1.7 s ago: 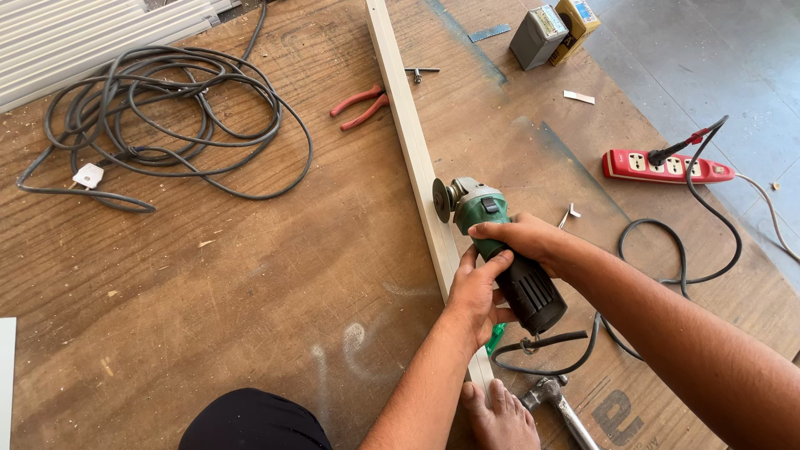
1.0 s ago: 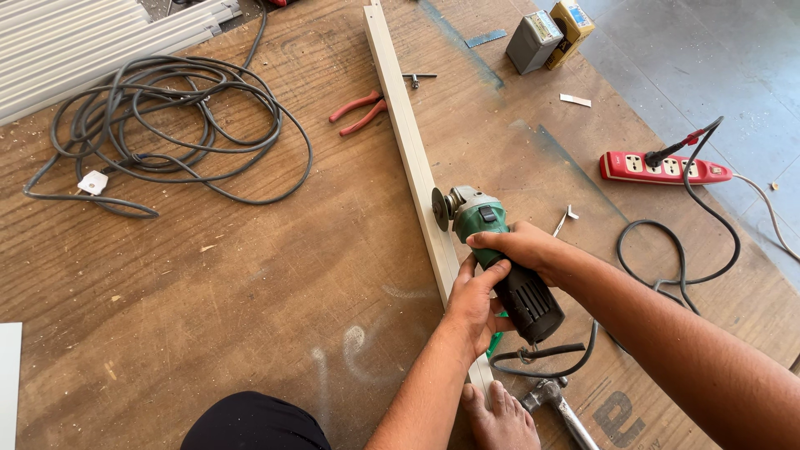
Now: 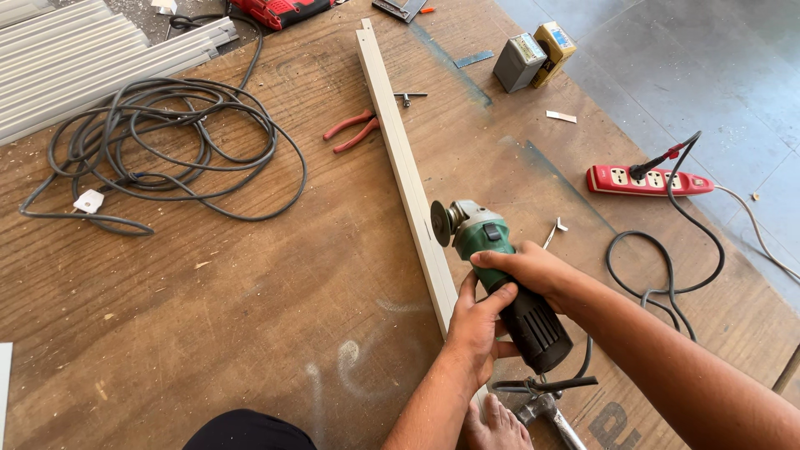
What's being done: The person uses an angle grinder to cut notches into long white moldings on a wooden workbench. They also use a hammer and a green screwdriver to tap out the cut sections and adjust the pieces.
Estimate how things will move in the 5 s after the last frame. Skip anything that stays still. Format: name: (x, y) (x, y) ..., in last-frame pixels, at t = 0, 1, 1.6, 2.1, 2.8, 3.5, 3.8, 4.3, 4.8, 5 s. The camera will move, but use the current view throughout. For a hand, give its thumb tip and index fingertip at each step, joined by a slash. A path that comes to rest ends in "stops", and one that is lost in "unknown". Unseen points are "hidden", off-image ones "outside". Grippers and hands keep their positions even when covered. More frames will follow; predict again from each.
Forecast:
right hand: (475, 256)/(492, 272) (471, 266)/(489, 283) (471, 268)/(491, 282) (468, 267)/(488, 282) (468, 268)/(489, 282) (467, 270)/(490, 283) (473, 262)/(495, 276) (468, 266)/(491, 282) (462, 268)/(481, 283) (462, 268)/(480, 284)

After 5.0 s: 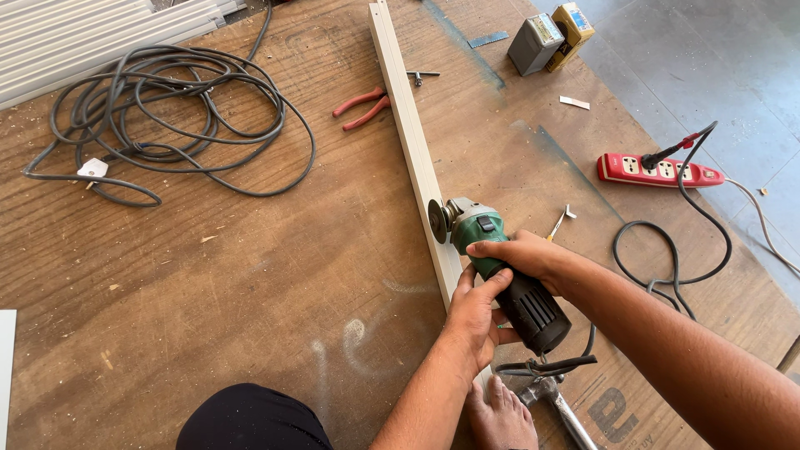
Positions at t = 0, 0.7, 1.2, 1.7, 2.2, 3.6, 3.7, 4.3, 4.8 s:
green and black angle grinder: (504, 274) (503, 273) (498, 270) (498, 269) (498, 274) (603, 293) (618, 308) (676, 305) (671, 292)
long white molding: (426, 222) (426, 222) (426, 222) (426, 222) (426, 222) (422, 214) (423, 215) (409, 200) (452, 127)
long white molding: (440, 245) (440, 245) (440, 245) (440, 245) (440, 245) (437, 220) (438, 224) (437, 207) (490, 131)
left hand: (507, 271)/(486, 255) (506, 270)/(485, 255) (501, 266)/(488, 252) (500, 266)/(487, 253) (500, 270)/(486, 256) (471, 311)/(427, 285) (468, 307)/(429, 285) (445, 280)/(407, 267) (432, 205)/(412, 167)
right hand: (472, 249)/(488, 266) (471, 249)/(486, 266) (468, 247)/(486, 264) (467, 247)/(486, 266) (468, 249)/(487, 266) (592, 269)/(578, 283) (608, 284)/(592, 300) (662, 279)/(642, 301) (671, 272)/(644, 282)

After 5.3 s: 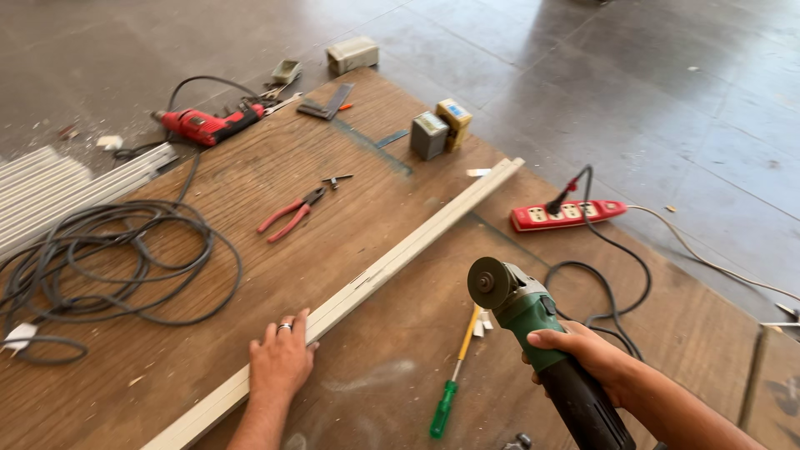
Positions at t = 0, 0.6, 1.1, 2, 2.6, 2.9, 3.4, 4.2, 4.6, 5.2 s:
green and black angle grinder: (548, 350) (505, 329) (501, 329) (465, 315) (464, 317) (464, 318) (464, 319) (464, 325) (445, 332) (446, 333)
long white molding: (368, 286) (372, 289) (387, 306) (386, 308) (385, 310) (385, 309) (386, 308) (387, 310) (376, 318) (376, 319)
left hand: (315, 348)/(301, 312) (309, 358)/(299, 344) (343, 368)/(329, 339) (351, 356)/(338, 341) stops
right hand: (531, 333)/(531, 345) (478, 322)/(487, 329) (473, 330)/(488, 331) (441, 320)/(458, 310) (439, 323)/(458, 311) (440, 323)/(458, 313) (439, 325)/(458, 315) (438, 327)/(456, 325) (417, 336)/(435, 329) (417, 336)/(440, 330)

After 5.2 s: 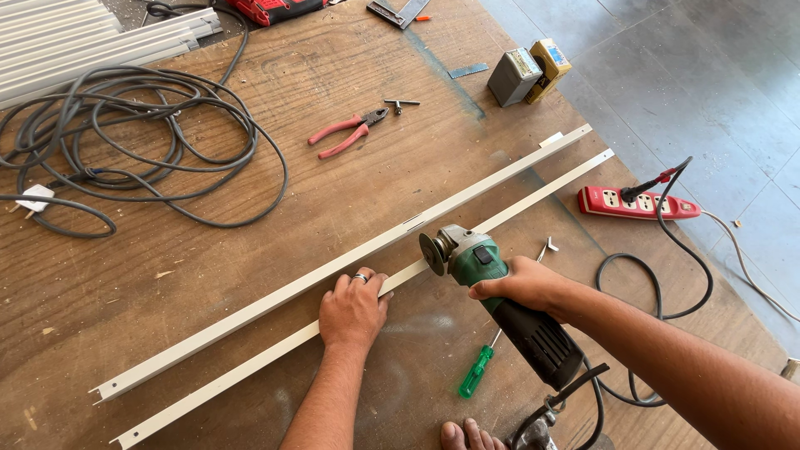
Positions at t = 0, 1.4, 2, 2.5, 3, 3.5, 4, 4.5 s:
green and black angle grinder: (504, 297) (557, 297) (505, 247) (491, 245) (492, 247) (496, 253) (480, 249) (470, 253)
long white molding: (411, 224) (411, 224) (408, 222) (407, 222) (407, 222) (407, 221) (401, 226) (394, 230)
long white molding: (420, 265) (436, 258) stops
left hand: (388, 301)/(378, 280) (382, 266)/(360, 244) (362, 255)/(352, 238) stops
right hand: (475, 296)/(492, 292) (528, 285)/(533, 286) (479, 243)/(492, 247) (466, 242)/(481, 243) (466, 246)/(482, 245) (469, 250)/(483, 251) (454, 245)/(470, 246) (445, 251)/(465, 248)

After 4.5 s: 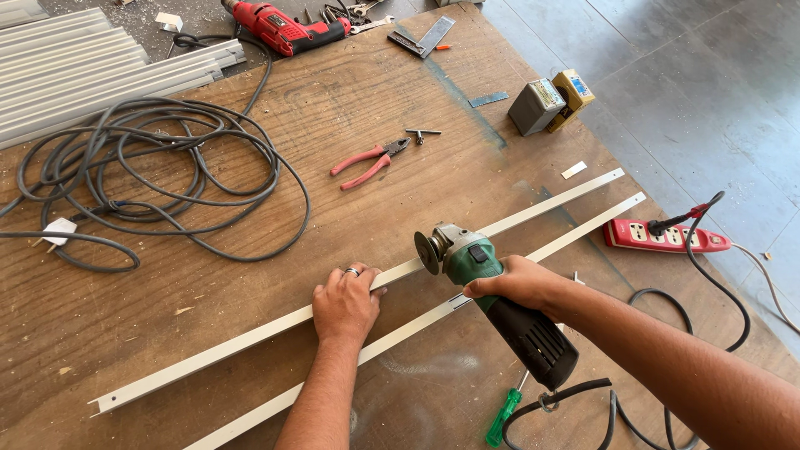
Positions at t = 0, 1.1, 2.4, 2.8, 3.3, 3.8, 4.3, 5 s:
green and black angle grinder: (498, 297) (557, 333) (594, 351) (615, 349) (623, 362) stops
long white molding: (414, 265) (430, 258) (417, 261) stops
green-handled screwdriver with yellow shaft: (520, 384) (520, 384) (520, 384) (520, 384) (514, 364) (441, 393) (515, 221) (497, 213)
metal ball-peen hammer: outside outside outside outside outside outside (754, 412) (644, 299)
left hand: (382, 294)/(371, 276) (383, 293)/(375, 274) (591, 406)/(555, 367) (497, 399)/(472, 365) (470, 395)/(456, 385) (412, 335)/(397, 304) (551, 191)/(536, 168) (524, 193)/(497, 161)
right hand: (471, 295)/(490, 290) (565, 275)/(533, 316) (580, 350)/(576, 353) (602, 347)/(613, 359) (639, 447)/(661, 429) outside/(559, 442) (645, 357)/(650, 358) (584, 261)/(593, 253)

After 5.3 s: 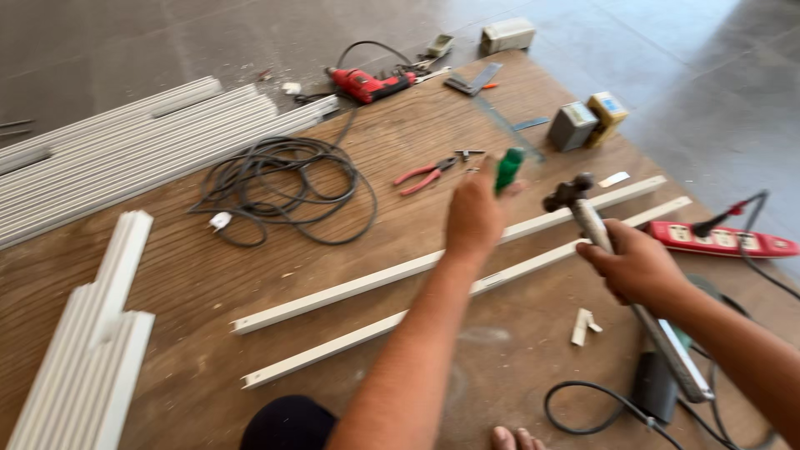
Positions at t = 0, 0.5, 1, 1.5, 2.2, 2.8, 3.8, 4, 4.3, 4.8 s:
green-handled screwdriver with yellow shaft: (504, 183) (489, 183) (490, 183) (496, 180) (504, 178) (505, 182) (488, 180) (486, 178) (490, 182) (487, 192)
metal ball-peen hammer: (621, 275) (631, 283) (636, 282) (662, 201) (649, 119) (618, 133) (714, 100) (689, 129) (686, 110) (627, 135)
left hand: (528, 177)/(508, 161) (513, 178)/(499, 169) (517, 176)/(502, 170) (520, 178)/(504, 171) (521, 178)/(507, 173) (522, 185)/(505, 182) (508, 177)/(497, 175) (508, 174)/(497, 174) (512, 177)/(500, 175) (505, 189)/(493, 174)
right hand: (577, 247)/(591, 251) (579, 257)/(587, 246) (582, 258)/(592, 247) (602, 198)/(618, 201) (610, 126)/(619, 134) (579, 160)/(606, 162) (648, 119)/(663, 134) (628, 145)/(646, 158) (625, 127)/(644, 141) (574, 165)/(604, 166)

